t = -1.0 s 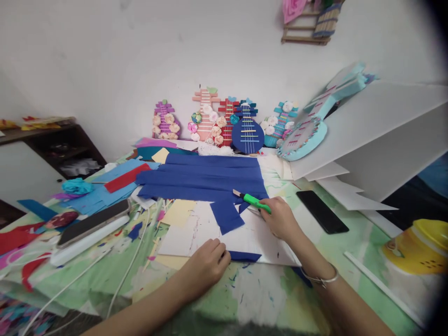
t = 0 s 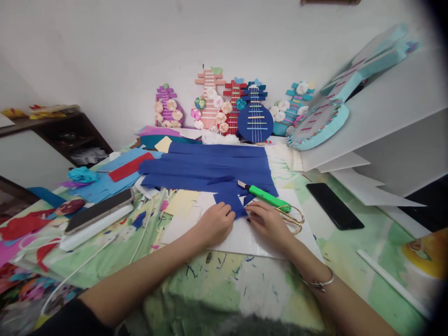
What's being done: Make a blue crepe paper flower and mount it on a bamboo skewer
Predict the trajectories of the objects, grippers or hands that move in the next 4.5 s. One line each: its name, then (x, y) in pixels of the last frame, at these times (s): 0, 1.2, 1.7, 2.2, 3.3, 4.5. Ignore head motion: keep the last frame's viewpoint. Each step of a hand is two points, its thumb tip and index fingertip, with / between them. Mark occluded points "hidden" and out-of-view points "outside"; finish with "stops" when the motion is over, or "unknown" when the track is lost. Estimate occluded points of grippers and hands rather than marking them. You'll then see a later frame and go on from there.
small blue crepe paper square: (231, 204) (238, 220) stops
left hand: (233, 221)/(231, 222) (229, 233)/(236, 233) (227, 235)/(233, 239) (230, 226)/(235, 232) (233, 232)/(238, 228) (239, 231)/(239, 227)
right hand: (252, 216)/(244, 211) (250, 235)/(242, 238) (251, 237)/(243, 239) (248, 229)/(239, 231) (245, 233)/(244, 234) (247, 231)/(245, 234)

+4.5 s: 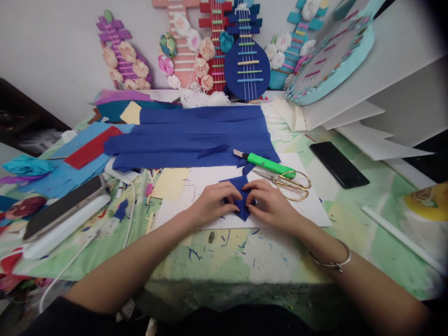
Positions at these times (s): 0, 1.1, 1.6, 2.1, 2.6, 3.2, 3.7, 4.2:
left hand: (242, 207)/(242, 202) (237, 217)/(244, 218) (236, 216)/(243, 218) (241, 224)/(245, 219) (235, 208)/(243, 208) (232, 209)/(238, 218) (233, 203)/(237, 205) (234, 204)/(236, 204)

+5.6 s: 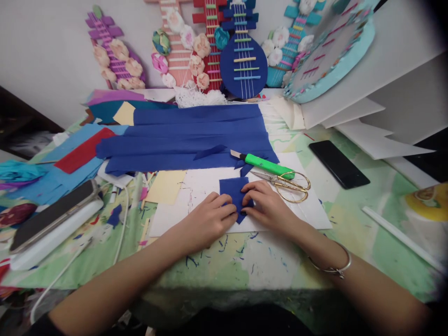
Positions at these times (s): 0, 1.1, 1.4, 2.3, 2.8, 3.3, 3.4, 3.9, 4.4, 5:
left hand: (233, 219)/(241, 219) (237, 243)/(240, 225) (238, 244)/(241, 223) (243, 240)/(245, 220) (242, 240)/(245, 220) (240, 243)/(241, 229) (240, 244)/(240, 231) (241, 254)/(238, 222) (225, 257)/(232, 220) (213, 232)/(218, 207)
right hand: (244, 207)/(245, 207) (247, 206)/(247, 209) (246, 206)/(246, 209) (247, 209)/(245, 206) (248, 207)/(247, 203) (245, 208)/(247, 207) (244, 209)/(247, 207) (250, 228)/(236, 225) (249, 239)/(236, 228) (251, 238)/(238, 229)

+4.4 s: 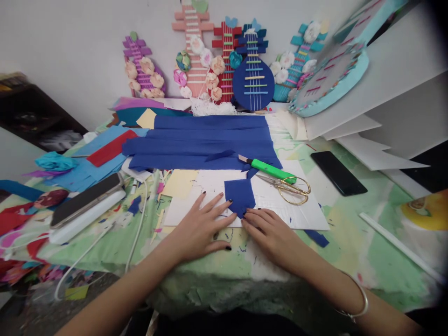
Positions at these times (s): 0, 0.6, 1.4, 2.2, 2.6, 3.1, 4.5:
small blue crepe paper square: (239, 196) (240, 196) (241, 197) (238, 199) (244, 209) (244, 204) (245, 204)
left hand: (230, 247)/(238, 216) (220, 224)/(226, 203) (227, 206)/(233, 178) (248, 239)/(248, 217) (235, 230)/(238, 222) (237, 221)/(236, 223) (236, 219)/(243, 226)
right hand: (253, 233)/(241, 223) (254, 232)/(243, 223) (256, 230)/(241, 224) (265, 219)/(255, 210) (257, 226)/(249, 216) (256, 222)/(248, 222) (263, 219)/(256, 226)

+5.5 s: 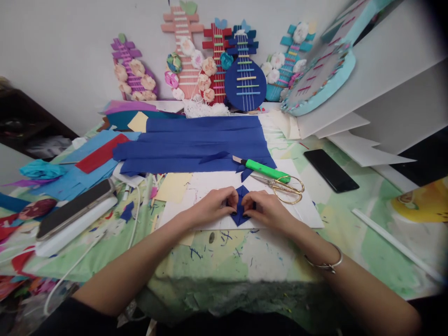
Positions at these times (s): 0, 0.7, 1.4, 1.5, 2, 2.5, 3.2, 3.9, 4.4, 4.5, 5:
left hand: (234, 209)/(237, 207) (234, 209)/(237, 207) (234, 218)/(240, 218) (231, 221)/(240, 216) (226, 224)/(240, 213) (228, 227)/(239, 218) (227, 227)/(243, 217) (229, 228)/(243, 220) (222, 239)/(240, 228) stops

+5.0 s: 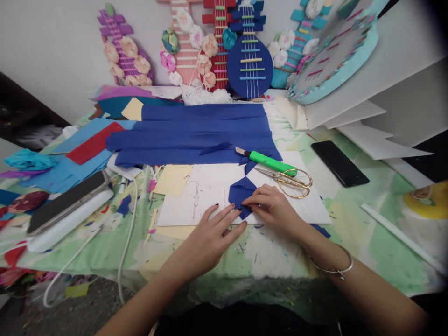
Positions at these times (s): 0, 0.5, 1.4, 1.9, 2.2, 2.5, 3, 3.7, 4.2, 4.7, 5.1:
left hand: (224, 235)/(246, 226) (233, 212)/(245, 204) (237, 200)/(241, 203) (239, 201)/(242, 204) (239, 202)/(243, 202) (237, 203)/(242, 204) (237, 203)/(241, 204) (240, 218)/(247, 215) (229, 231)/(243, 222) (236, 232)/(238, 213) (245, 241)/(248, 217)

